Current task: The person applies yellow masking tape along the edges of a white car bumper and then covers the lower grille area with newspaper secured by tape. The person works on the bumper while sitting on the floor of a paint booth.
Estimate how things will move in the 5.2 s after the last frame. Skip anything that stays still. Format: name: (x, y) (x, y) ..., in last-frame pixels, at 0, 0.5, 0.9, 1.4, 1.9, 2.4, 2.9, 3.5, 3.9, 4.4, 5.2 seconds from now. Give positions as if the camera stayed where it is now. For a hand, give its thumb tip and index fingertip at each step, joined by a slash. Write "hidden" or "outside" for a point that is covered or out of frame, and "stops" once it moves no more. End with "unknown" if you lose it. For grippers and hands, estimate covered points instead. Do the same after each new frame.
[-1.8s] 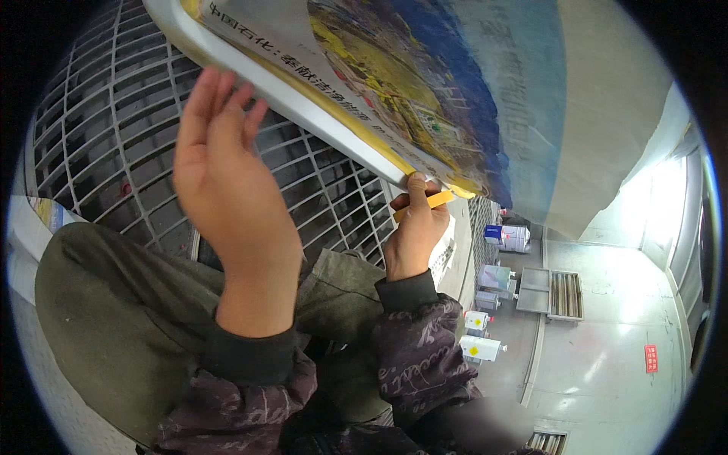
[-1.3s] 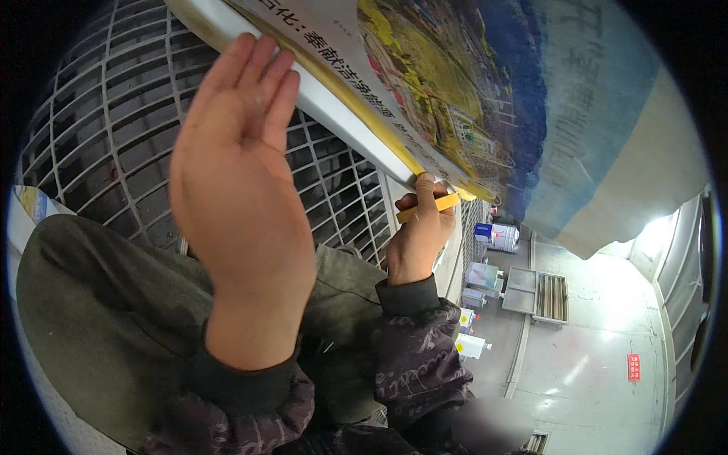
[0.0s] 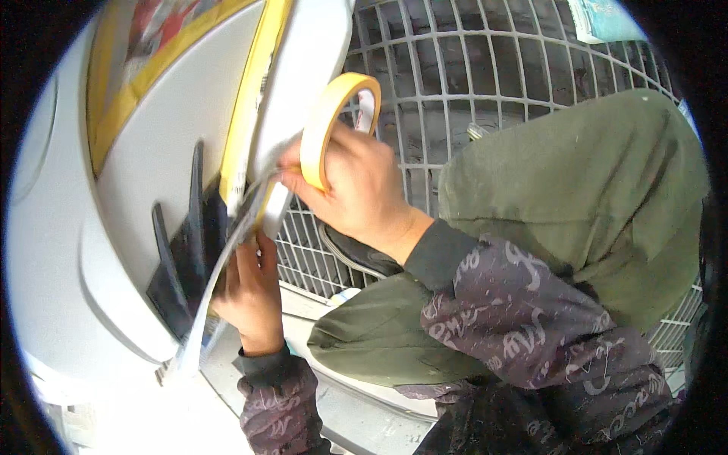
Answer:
yellow masking tape roll: (340, 129) (295, 119) (330, 144) (279, 251) (282, 228) (276, 220) (274, 205) (277, 266) (272, 275) (271, 280) (273, 228)
newspaper sheet with landscape photo: (222, 267) (177, 284) (163, 276) (203, 269) (211, 258) (206, 250) (205, 239) (214, 259) (216, 259) (208, 264) (204, 253)
left hand: (258, 233)/(254, 253) (248, 223)/(237, 244) (233, 227)/(220, 236) (168, 209)/(177, 162) (204, 244)/(192, 239) (193, 243)/(176, 241) (189, 251)/(177, 238) (193, 249)/(181, 238) (201, 250)/(191, 233) (178, 246)/(169, 232) (180, 259)/(167, 250)
right hand: (283, 177)/(292, 163) (261, 173)/(264, 161) (249, 182)/(269, 151) (230, 294)/(248, 254) (237, 279)/(254, 245) (227, 281)/(247, 243) (224, 251)/(231, 218) (234, 319)/(240, 213) (234, 325)/(238, 292) (232, 320)/(244, 299) (228, 272)/(247, 253)

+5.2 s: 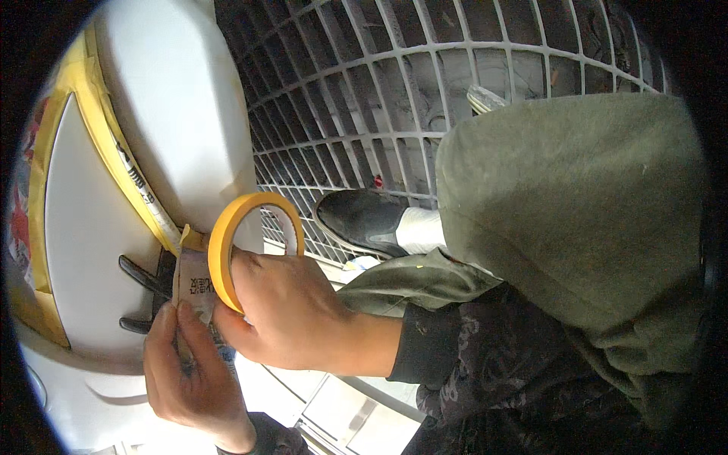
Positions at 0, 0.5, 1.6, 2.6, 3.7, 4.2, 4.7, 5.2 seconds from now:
yellow masking tape roll: (256, 249) (246, 245) (249, 241) (246, 227) (259, 160) (195, 142) (209, 433) (143, 409)
newspaper sheet with landscape photo: (199, 298) (189, 290) (194, 287) (189, 283) (231, 334) (221, 302) (262, 267) (226, 318)
left hand: (181, 310)/(169, 308) (182, 303)/(168, 298) (187, 300)/(171, 291) (185, 295)/(174, 291) (232, 383)/(225, 385) (205, 379)/(200, 378) (281, 386)/(278, 381) (233, 341)/(234, 328)
right hand: (225, 306)/(237, 284) (210, 301)/(224, 276) (207, 295)/(201, 244) (204, 296)/(198, 233) (237, 203)/(214, 205) (228, 175)/(212, 171) (218, 343)/(151, 341) (125, 376)/(126, 368)

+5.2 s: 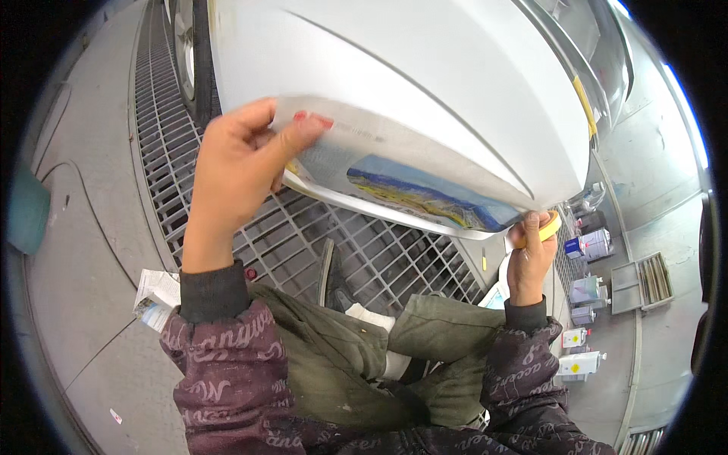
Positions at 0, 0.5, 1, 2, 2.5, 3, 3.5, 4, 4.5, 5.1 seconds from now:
yellow masking tape roll: (539, 230) (538, 229) (527, 241) (495, 196) (509, 221) (533, 216) (577, 215) (470, 297) (473, 296) (469, 314)
newspaper sheet with landscape photo: (404, 173) (412, 150) (384, 191) (377, 182) (375, 186) (378, 190) (389, 161) (380, 202) stops
left hand: (316, 124)/(311, 129) (336, 71)/(324, 80) (274, 114)/(259, 138) (435, 198)/(429, 185) (408, 220)/(398, 157) (394, 211)/(413, 156) (329, 62)/(314, 53) (457, 325)/(485, 288) (453, 323)/(467, 312) (447, 352)/(455, 331)
right hand: (534, 212)/(530, 217) (535, 203)/(528, 212) (511, 218)/(515, 213) (462, 210)/(472, 195) (470, 226)/(482, 208) (491, 220)/(504, 195) (541, 195)/(545, 195) (432, 337)/(446, 301) (425, 327)/(431, 302) (427, 349)/(432, 310)

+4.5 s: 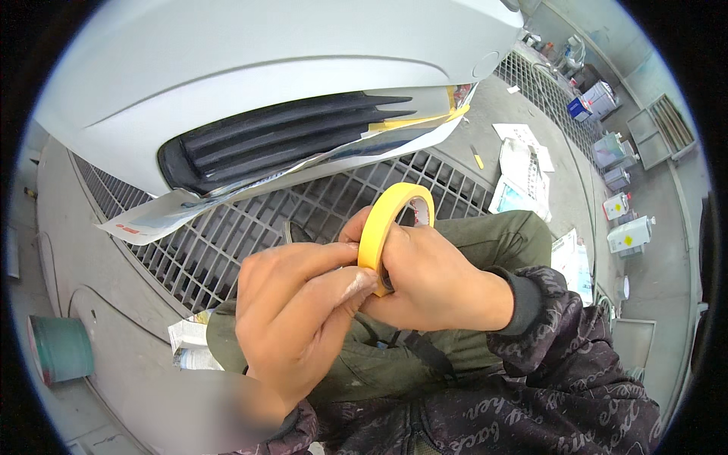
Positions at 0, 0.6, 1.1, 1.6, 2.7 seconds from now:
yellow masking tape roll: (396, 237) (410, 258) (494, 225) (498, 230) (501, 68)
newspaper sheet with landscape photo: (290, 173) (290, 173) (290, 173) (290, 155) (309, 108)
left hand: (365, 288)/(362, 274) (389, 317)/(378, 294) (113, 250)/(113, 251) (107, 214)/(107, 215) (109, 120)/(96, 131)
right hand: (361, 291)/(354, 262) (385, 311)/(370, 266) (470, 256)/(485, 244) (479, 257)/(489, 254) (470, 72)/(486, 97)

